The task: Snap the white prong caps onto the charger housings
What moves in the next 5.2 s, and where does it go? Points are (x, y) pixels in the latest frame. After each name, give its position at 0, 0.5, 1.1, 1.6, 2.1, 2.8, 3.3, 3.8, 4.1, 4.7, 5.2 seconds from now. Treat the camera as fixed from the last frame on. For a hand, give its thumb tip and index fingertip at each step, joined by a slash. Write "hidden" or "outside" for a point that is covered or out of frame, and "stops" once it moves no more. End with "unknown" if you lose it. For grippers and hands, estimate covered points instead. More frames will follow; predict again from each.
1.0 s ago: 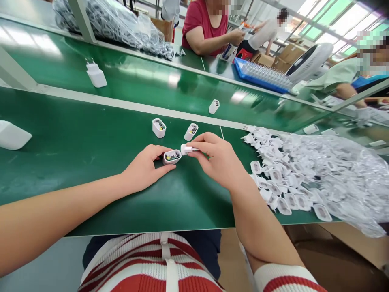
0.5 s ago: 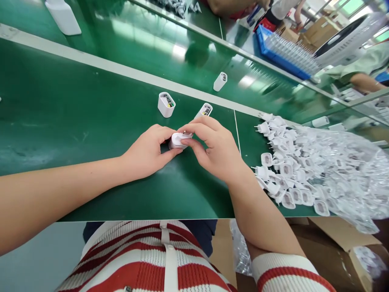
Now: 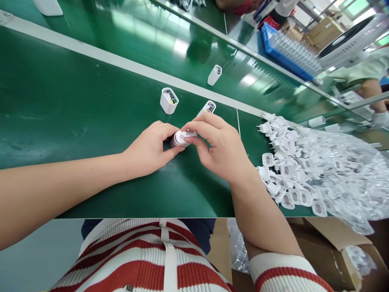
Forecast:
white charger housing: (177, 142) (172, 139) (180, 141) (183, 139) (182, 141) (185, 74) hidden hidden hidden hidden hidden
white prong cap: hidden (170, 133) (183, 132) (189, 128) (189, 132) (190, 42) hidden hidden hidden hidden hidden
white charger housing: (215, 75) (215, 75) (215, 75) (215, 75) (215, 75) (215, 75) (215, 75) outside (197, 147) (185, 144) (187, 144)
white prong cap: hidden hidden hidden hidden hidden hidden hidden (270, 152) (273, 137) (220, 143) (232, 132)
left hand: (187, 147)/(185, 143) (186, 147)/(185, 143) (184, 131)/(185, 147) (182, 126)/(183, 141) (180, 123)/(183, 134) (166, 99)/(163, 91) (106, 5)/(93, 16) (150, 21)/(127, 8) (200, 150)/(199, 141) (190, 152)/(190, 144) (190, 153)/(189, 142)
right hand: (194, 134)/(182, 135) (192, 133)/(181, 137) (192, 132)/(181, 139) (191, 134)/(184, 135) (189, 135)/(184, 134) (216, 141)/(224, 105) (248, 176)/(264, 163) (264, 151)/(258, 147) (240, 140)/(236, 131) (203, 148)/(198, 139) (221, 126)/(215, 126)

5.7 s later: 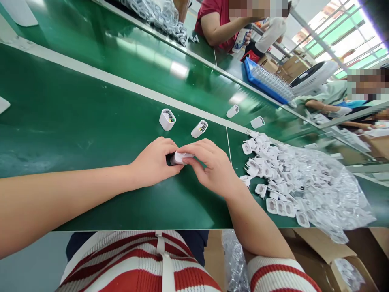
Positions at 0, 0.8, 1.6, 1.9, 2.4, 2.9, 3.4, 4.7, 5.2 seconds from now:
white charger housing: (173, 160) (172, 160) (193, 160) (164, 51) (154, 38) stops
white prong cap: (181, 157) (179, 158) (204, 154) (165, 30) (159, 14) (159, 14) (159, 14) (159, 14) hidden
white charger housing: (233, 111) (233, 111) (233, 111) (233, 111) (233, 111) (237, 49) (184, 157) (179, 158) (177, 160)
white prong cap: hidden hidden hidden hidden hidden (255, 138) (262, 150) (190, 156) (184, 156)
left hand: (186, 166)/(183, 161) (185, 165)/(183, 163) (188, 161)/(183, 154) (151, 74)/(141, 65) (191, 83)/(184, 58) (220, 74)/(214, 42) (189, 166)/(188, 147) (188, 167)/(183, 162) (188, 165)/(183, 163)
right hand: (188, 157)/(179, 153) (191, 156)/(178, 156) (199, 151)/(204, 126) (239, 146)/(247, 143) (241, 142)/(246, 135) (240, 140)/(245, 131) (237, 140)/(223, 136) (190, 157)/(185, 153) (188, 154)/(182, 154)

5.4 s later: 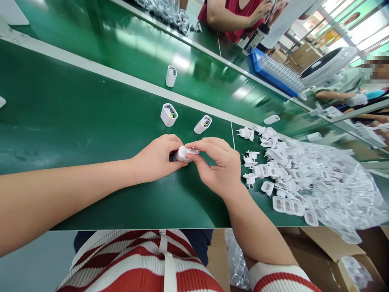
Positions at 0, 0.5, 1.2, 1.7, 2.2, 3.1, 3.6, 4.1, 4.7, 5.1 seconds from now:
white charger housing: (177, 157) (177, 156) (180, 157) (186, 150) (140, 49) (124, 15) stops
white prong cap: (185, 152) (182, 152) (188, 157) (198, 144) (141, 34) outside outside outside hidden hidden
white charger housing: (171, 76) (171, 76) (171, 76) (171, 76) (171, 76) (189, 156) (189, 158) (181, 160) (179, 162) (177, 161)
white prong cap: hidden hidden hidden hidden (257, 164) (244, 137) (219, 149) (187, 157) (186, 160) (185, 159)
left hand: (190, 162)/(185, 161) (188, 162)/(185, 160) (191, 162)/(184, 161) (190, 153)/(182, 143) (150, 62)/(139, 50) (191, 163)/(193, 147) (190, 167)/(188, 158) (190, 167)/(186, 163) stops
right hand: (191, 150)/(186, 151) (191, 150)/(187, 151) (192, 150)/(183, 151) (209, 160)/(230, 127) (248, 164)/(250, 155) (237, 132)/(223, 120) (215, 150)/(214, 146) (190, 156)/(186, 153) stops

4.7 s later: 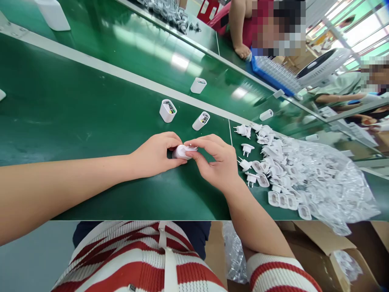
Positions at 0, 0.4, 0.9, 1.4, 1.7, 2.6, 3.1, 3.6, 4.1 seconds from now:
white charger housing: (177, 154) (176, 153) (189, 155) (144, 22) (136, 11) (136, 11) (136, 11) (136, 11) hidden
white prong cap: (184, 151) (183, 151) (189, 146) (133, 25) (125, 17) (125, 17) (125, 17) hidden hidden
white charger housing: (198, 85) (198, 85) (198, 85) (198, 85) (198, 85) (193, 152) (187, 152) stops
white prong cap: hidden hidden hidden hidden (259, 129) (223, 143) (200, 148) (196, 147) (192, 148)
left hand: (188, 161)/(185, 156) (189, 160)/(184, 157) (192, 162)/(186, 155) (154, 55)/(134, 45) (179, 75)/(161, 51) (197, 162)/(191, 150) (196, 159)/(190, 153) stops
right hand: (191, 148)/(184, 148) (190, 149)/(183, 149) (193, 152)/(200, 126) (242, 143)/(242, 141) (250, 125)/(245, 129) (208, 144)/(209, 137) (197, 147)/(195, 145) (197, 147)/(194, 145) (195, 148)/(189, 149)

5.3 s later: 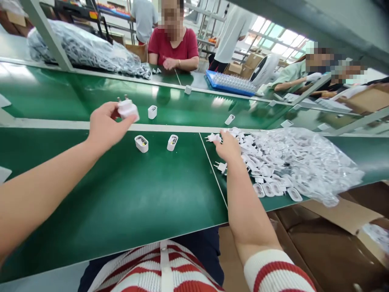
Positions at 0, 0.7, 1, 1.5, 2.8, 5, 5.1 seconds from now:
white charger housing: (129, 112) (105, 107) (105, 107) (105, 107) (105, 107) hidden hidden
white prong cap: (125, 104) (101, 100) (101, 100) (101, 100) hidden hidden hidden
white charger housing: (153, 112) (142, 111) (156, 122) (173, 172) (163, 175) (148, 102) (148, 102)
white prong cap: (213, 138) (208, 145) (206, 138) (191, 152) (167, 172) (148, 92) (148, 92)
white charger housing: (230, 119) (230, 119) (230, 119) (230, 119) (230, 119) hidden (154, 112)
left hand: (139, 120)/(130, 115) (155, 115)/(141, 110) (162, 131)/(156, 120) (177, 180)/(174, 170) (176, 178)/(173, 173) unknown
right hand: (214, 142)/(218, 133) (205, 147)/(204, 141) (208, 134)/(202, 134) (191, 152)/(190, 146) (175, 168)/(169, 170) (219, 174)/(215, 164) (221, 155)/(217, 145)

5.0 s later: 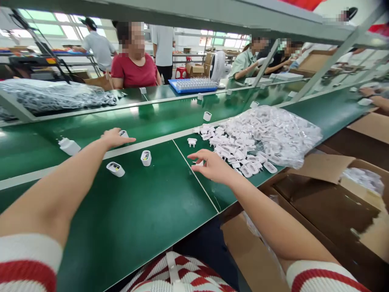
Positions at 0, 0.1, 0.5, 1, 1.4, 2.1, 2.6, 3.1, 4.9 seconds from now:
white charger housing: hidden (122, 134) (131, 146) (152, 193) (160, 191) (160, 192) (162, 193) (169, 188) hidden
white prong cap: (192, 142) (192, 142) (186, 140) (143, 169) (139, 190) (142, 193) (143, 195) (146, 188) hidden
right hand: (191, 172)/(186, 165) (191, 154)/(185, 146) (180, 144)/(178, 141) (134, 162)/(142, 170) (138, 191)/(133, 191) (140, 191)/(138, 192) (139, 193)/(136, 195) (138, 189)/(135, 191) (209, 162)/(198, 153)

